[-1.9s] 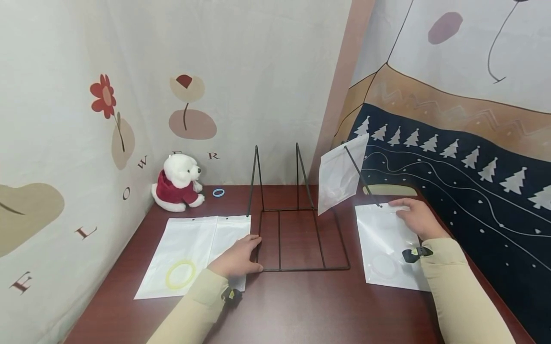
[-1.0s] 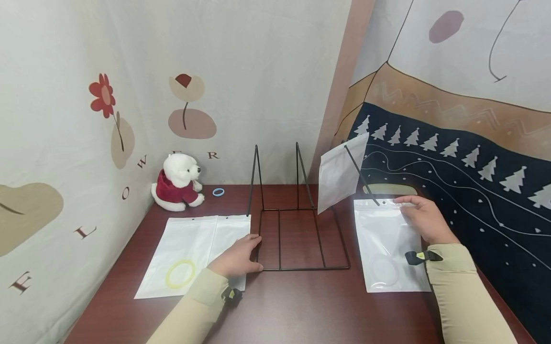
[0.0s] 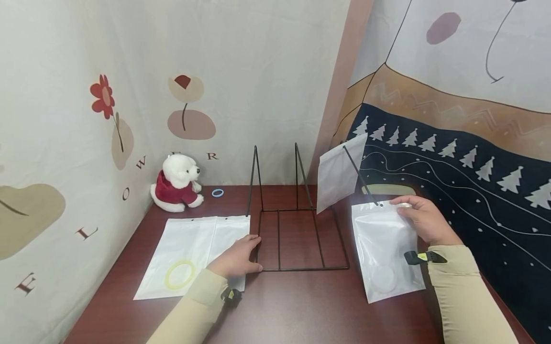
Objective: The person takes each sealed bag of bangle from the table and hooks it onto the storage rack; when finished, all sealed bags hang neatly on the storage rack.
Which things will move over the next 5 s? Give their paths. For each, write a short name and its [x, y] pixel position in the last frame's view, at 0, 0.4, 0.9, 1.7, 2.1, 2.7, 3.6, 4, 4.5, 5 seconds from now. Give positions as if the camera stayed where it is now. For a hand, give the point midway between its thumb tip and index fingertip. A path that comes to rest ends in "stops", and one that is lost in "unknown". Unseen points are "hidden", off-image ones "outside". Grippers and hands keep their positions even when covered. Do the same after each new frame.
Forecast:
sealed bag with pale bangle: [387, 250] [382, 251] [372, 254] [352, 250] [342, 252] [327, 253] [312, 242] [308, 239] [306, 234] [309, 231]
right hand: [388, 207] [383, 208] [372, 210] [356, 214] [346, 217] [333, 218] [328, 217] [324, 214] [320, 206] [321, 206]

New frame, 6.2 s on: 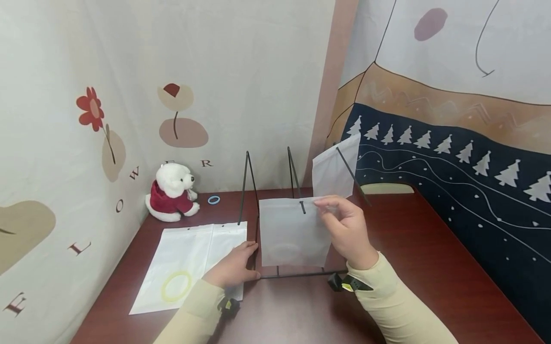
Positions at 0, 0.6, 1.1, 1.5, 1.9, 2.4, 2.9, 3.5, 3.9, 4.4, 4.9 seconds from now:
sealed bag with pale bangle: [294, 232] [294, 229] [295, 224] [295, 224] [296, 220] [295, 220] [294, 218] [296, 216] [296, 214] [295, 209] [293, 207]

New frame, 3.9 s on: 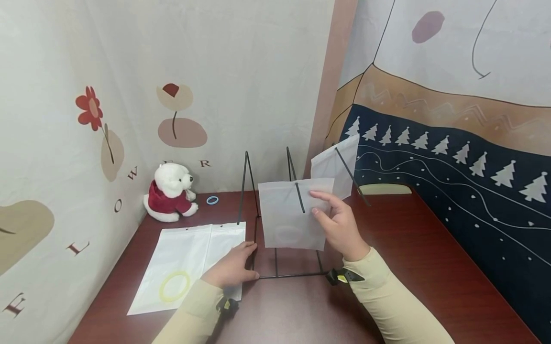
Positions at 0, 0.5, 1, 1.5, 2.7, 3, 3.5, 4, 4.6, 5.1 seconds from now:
sealed bag with pale bangle: [294, 214] [293, 209] [292, 207] [290, 206] [293, 197] [293, 196] [291, 191] [291, 191] [287, 186] [292, 184]
right hand: [304, 202] [304, 202] [302, 202] [300, 207] [306, 202] [306, 200] [303, 201] [300, 205] [296, 214] [298, 210]

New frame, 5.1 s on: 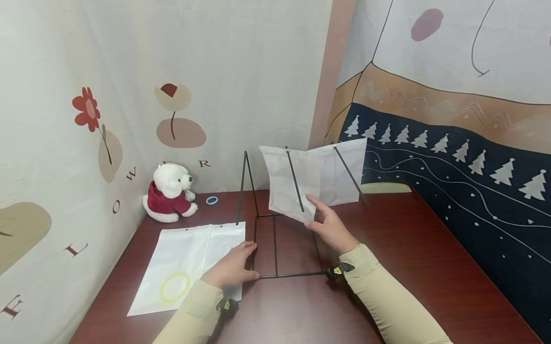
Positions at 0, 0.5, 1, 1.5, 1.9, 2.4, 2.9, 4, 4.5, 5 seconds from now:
left hand: [249, 261] [249, 261] [249, 260] [249, 260] [248, 260] [249, 260] [245, 249] [149, 232] [150, 240] [149, 243]
right hand: [298, 209] [299, 209] [302, 216] [322, 231] [330, 245] stops

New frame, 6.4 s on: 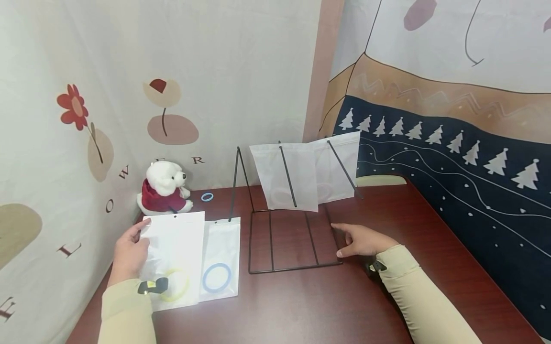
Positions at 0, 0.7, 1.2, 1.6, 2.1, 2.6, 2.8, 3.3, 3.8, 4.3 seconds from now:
sealed bag with yellow bangle: [171, 260] [176, 256] [180, 254] [180, 253] [181, 255] [185, 257] [190, 257] [204, 257] [217, 257] [223, 254]
left hand: [134, 230] [146, 218] [146, 217] [149, 214] [148, 214] [154, 217] [156, 219] [172, 222] [179, 225] [185, 225]

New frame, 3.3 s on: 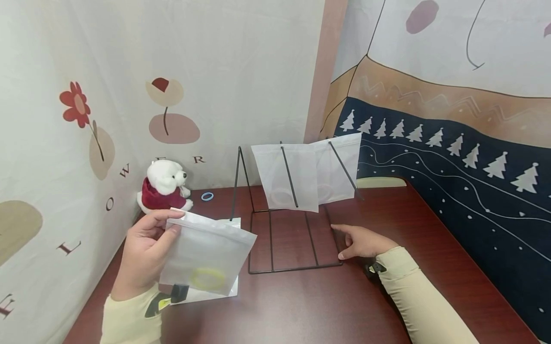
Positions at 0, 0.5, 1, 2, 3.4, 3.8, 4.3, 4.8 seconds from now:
sealed bag with yellow bangle: [206, 256] [218, 256] [225, 254] [234, 242] [236, 235] [238, 235] stops
left hand: [173, 221] [181, 223] [186, 223] [188, 215] [195, 220] [198, 220] [207, 219] [217, 230]

